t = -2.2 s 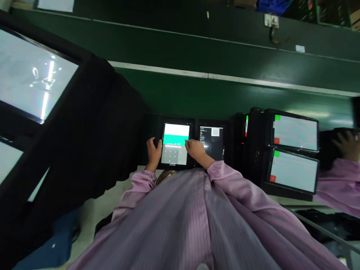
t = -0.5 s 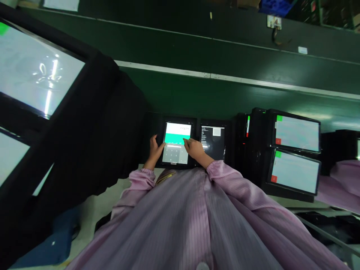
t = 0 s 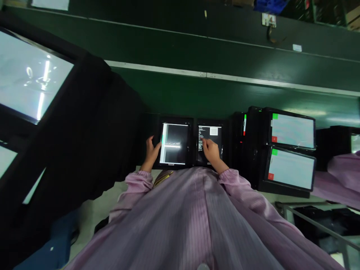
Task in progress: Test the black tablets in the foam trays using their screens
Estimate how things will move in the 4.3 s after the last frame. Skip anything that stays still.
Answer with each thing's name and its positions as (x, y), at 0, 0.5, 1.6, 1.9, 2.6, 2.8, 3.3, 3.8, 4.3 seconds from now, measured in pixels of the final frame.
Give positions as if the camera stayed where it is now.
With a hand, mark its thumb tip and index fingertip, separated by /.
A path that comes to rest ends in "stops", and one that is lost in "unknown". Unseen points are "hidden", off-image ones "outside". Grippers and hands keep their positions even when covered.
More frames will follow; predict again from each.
left hand: (159, 142)/(154, 136) (158, 135)/(153, 133) (155, 137)/(153, 132) (157, 138)/(152, 132) (159, 136)/(153, 131) (159, 131)/(153, 128) (157, 131)/(153, 129) (156, 135)/(152, 134) (160, 128)/(151, 128)
right hand: (202, 140)/(197, 138) (210, 144)/(205, 142) (204, 152)/(201, 151) (209, 150)/(204, 149) (207, 136)/(205, 132) (208, 135)/(205, 133) (212, 143)/(208, 140) (209, 141)/(206, 138) (220, 147)/(214, 144)

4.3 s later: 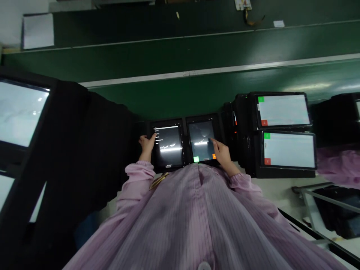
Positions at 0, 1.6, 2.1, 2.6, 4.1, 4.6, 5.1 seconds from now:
black foam tray holding two tablets: (184, 143) (184, 145) (240, 123) (296, 131) hidden hidden hidden
left hand: (154, 133)/(145, 135) (146, 152)/(150, 158) (137, 123)/(156, 126) (172, 138)/(172, 138) (182, 123)/(179, 115) (181, 124)/(179, 116) (180, 130)/(177, 120)

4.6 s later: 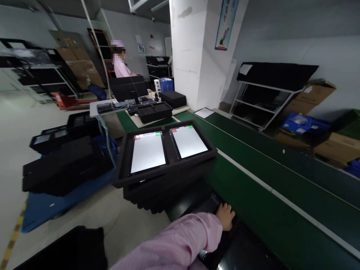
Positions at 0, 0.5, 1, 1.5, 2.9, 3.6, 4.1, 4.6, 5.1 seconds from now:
left hand: (230, 224)/(233, 215) (225, 230)/(229, 216) (224, 225)/(226, 218) (222, 225)/(223, 219) unknown

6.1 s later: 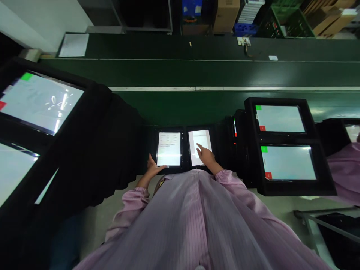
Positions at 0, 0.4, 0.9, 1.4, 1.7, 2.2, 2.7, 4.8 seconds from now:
right hand: (196, 149)/(196, 144) (199, 159)/(202, 157) (200, 157)/(202, 154) (204, 152)/(203, 147) (204, 151)/(202, 147) (204, 148)/(203, 146) (211, 150)/(207, 147) (206, 153)/(206, 153)

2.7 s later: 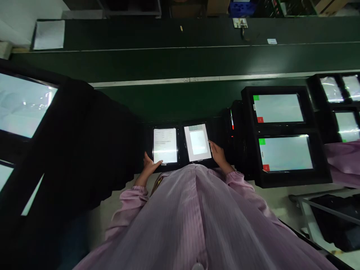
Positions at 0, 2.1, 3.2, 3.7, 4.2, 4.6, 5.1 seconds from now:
right hand: (209, 145)/(204, 141) (203, 147)/(203, 148) (193, 162)/(197, 162) (192, 139)/(191, 139) (191, 130)/(191, 130) (198, 156)/(198, 160) (194, 162)/(197, 162)

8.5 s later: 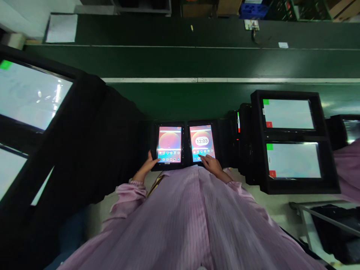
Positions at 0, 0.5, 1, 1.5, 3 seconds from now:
right hand: (200, 158)/(196, 155) (198, 161)/(195, 157) (196, 161)/(193, 157) (204, 158)/(200, 155) (165, 149)/(164, 148)

